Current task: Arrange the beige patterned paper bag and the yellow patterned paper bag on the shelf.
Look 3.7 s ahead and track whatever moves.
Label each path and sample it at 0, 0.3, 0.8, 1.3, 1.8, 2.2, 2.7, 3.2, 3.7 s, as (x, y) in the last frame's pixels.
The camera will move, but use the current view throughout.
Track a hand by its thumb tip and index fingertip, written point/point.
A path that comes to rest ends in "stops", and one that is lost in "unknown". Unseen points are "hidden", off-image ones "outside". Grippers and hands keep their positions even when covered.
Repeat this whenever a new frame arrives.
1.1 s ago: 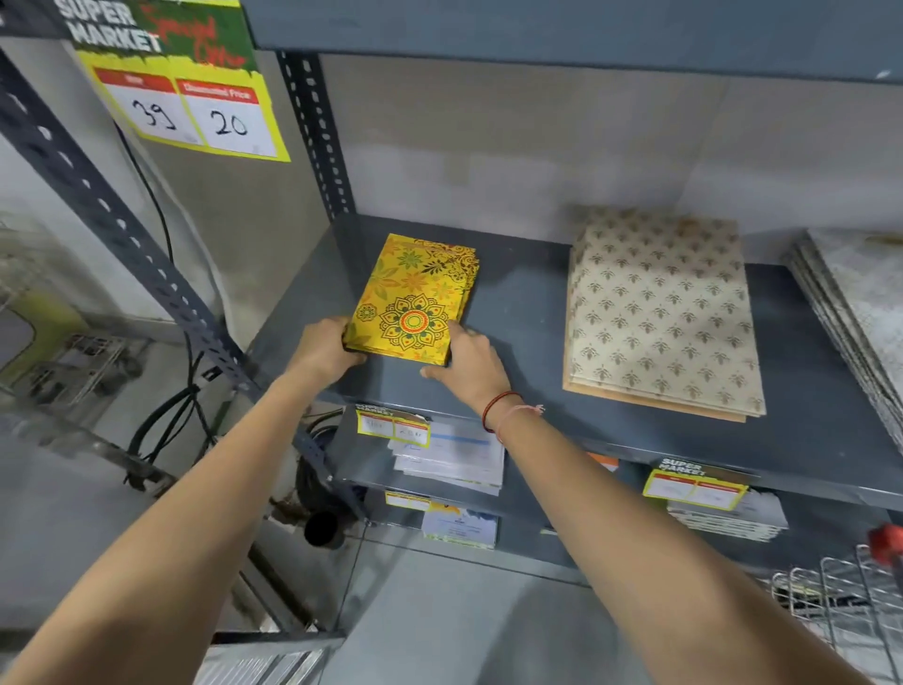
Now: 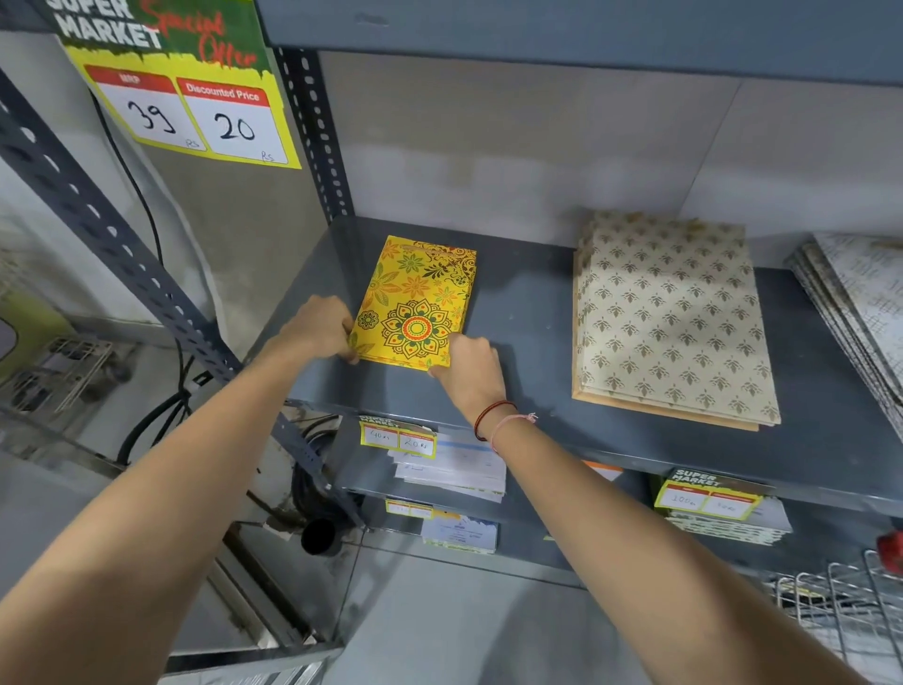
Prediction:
left hand: (363, 369)/(355, 350) (357, 365)/(348, 352) (364, 371)/(349, 354) (364, 367)/(355, 351) (354, 352)/(334, 357) (377, 366)/(360, 348) (379, 366)/(355, 359) (380, 368)/(344, 358) (370, 364)/(351, 356)
right hand: (431, 366)/(448, 358) (435, 366)/(452, 354) (431, 369)/(459, 339) (433, 375)/(451, 360) (477, 274)/(489, 284) (426, 271)/(459, 260) (422, 264)/(462, 273) (432, 254)/(467, 253) (405, 364)/(435, 341)

